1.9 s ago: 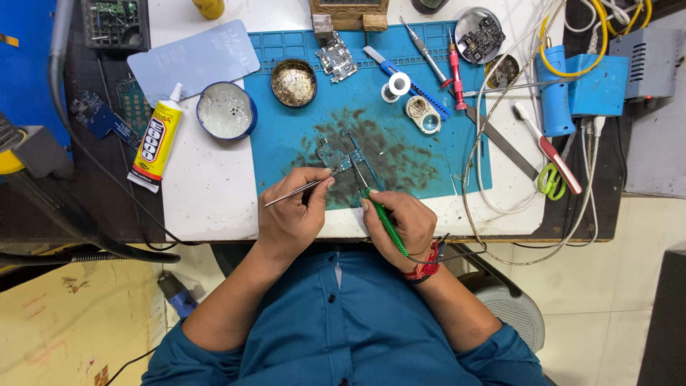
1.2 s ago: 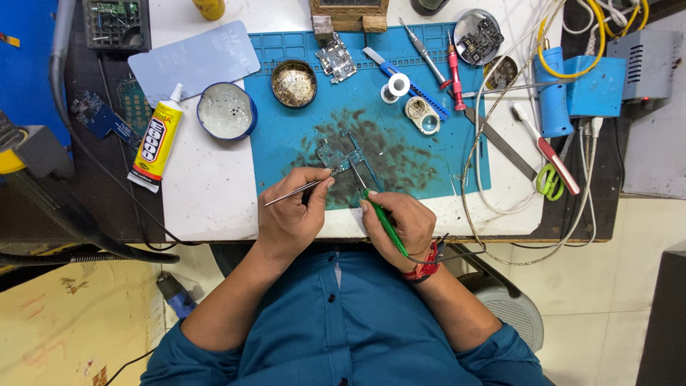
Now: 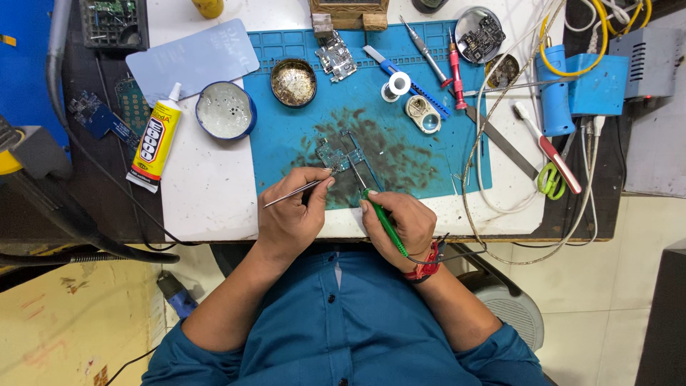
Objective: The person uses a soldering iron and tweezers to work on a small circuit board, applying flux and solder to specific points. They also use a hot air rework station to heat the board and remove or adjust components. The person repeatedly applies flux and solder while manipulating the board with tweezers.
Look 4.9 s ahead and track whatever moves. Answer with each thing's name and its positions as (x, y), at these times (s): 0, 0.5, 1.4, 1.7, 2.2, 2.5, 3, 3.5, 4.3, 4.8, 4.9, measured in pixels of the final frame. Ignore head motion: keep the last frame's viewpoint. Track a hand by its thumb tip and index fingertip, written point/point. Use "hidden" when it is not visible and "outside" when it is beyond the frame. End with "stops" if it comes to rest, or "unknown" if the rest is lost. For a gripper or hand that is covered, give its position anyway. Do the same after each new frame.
metal tweezers: (300, 190) (300, 189) (278, 186) (181, 167) (179, 123) (184, 120) (185, 120) (226, 159) (283, 170) stops
green soldering iron: (382, 218) (382, 218) (368, 183) (360, 180) (365, 172) (364, 173) (364, 174) (376, 181) (388, 200) stops
small teal circuit board: (341, 159) (341, 159) (328, 158) stops
left hand: (330, 180)/(323, 174) (330, 180)/(323, 174) (320, 177)/(314, 168) (231, 134)/(219, 124) (221, 97)/(213, 94) (222, 94)/(214, 92) (224, 96)/(217, 94) (273, 142)/(265, 136) (317, 159)/(312, 156) stops
right hand: (365, 204)/(373, 194) (364, 203)/(373, 194) (364, 169)/(349, 146) (347, 167)/(340, 146) (346, 163)/(347, 141) (345, 163)/(345, 143) (344, 164)/(345, 144) (352, 166)/(353, 140) (366, 184)/(373, 179) (361, 187)/(369, 182) (361, 187)/(369, 182)

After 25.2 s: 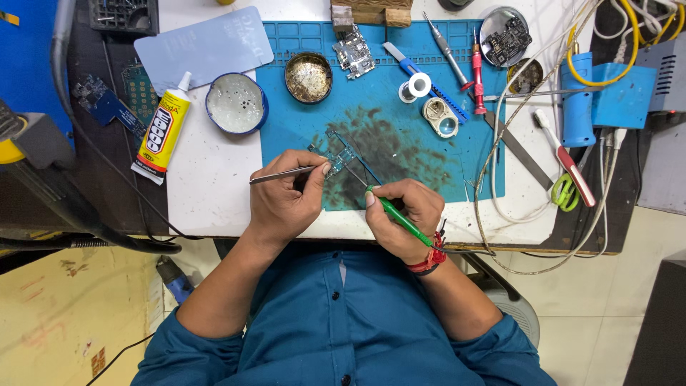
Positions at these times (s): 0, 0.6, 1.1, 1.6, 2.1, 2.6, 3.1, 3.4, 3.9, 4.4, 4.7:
metal tweezers: (292, 172) (291, 169) (253, 169) (254, 168) (293, 175) (297, 176) stops
green soldering iron: (393, 212) (401, 210) (383, 226) (368, 189) (404, 221) (401, 217) stops
left hand: (326, 164)/(320, 163) (325, 163)/(320, 162) (300, 156)/(293, 155) (301, 159)/(292, 154) (330, 169)/(327, 164) (333, 170)/(328, 167) stops
right hand: (371, 192)/(377, 191) (377, 187)/(376, 174) (357, 217)/(364, 187) (343, 176)/(353, 153) (398, 209)/(400, 187) (386, 207)/(390, 201) (384, 205)/(390, 199) stops

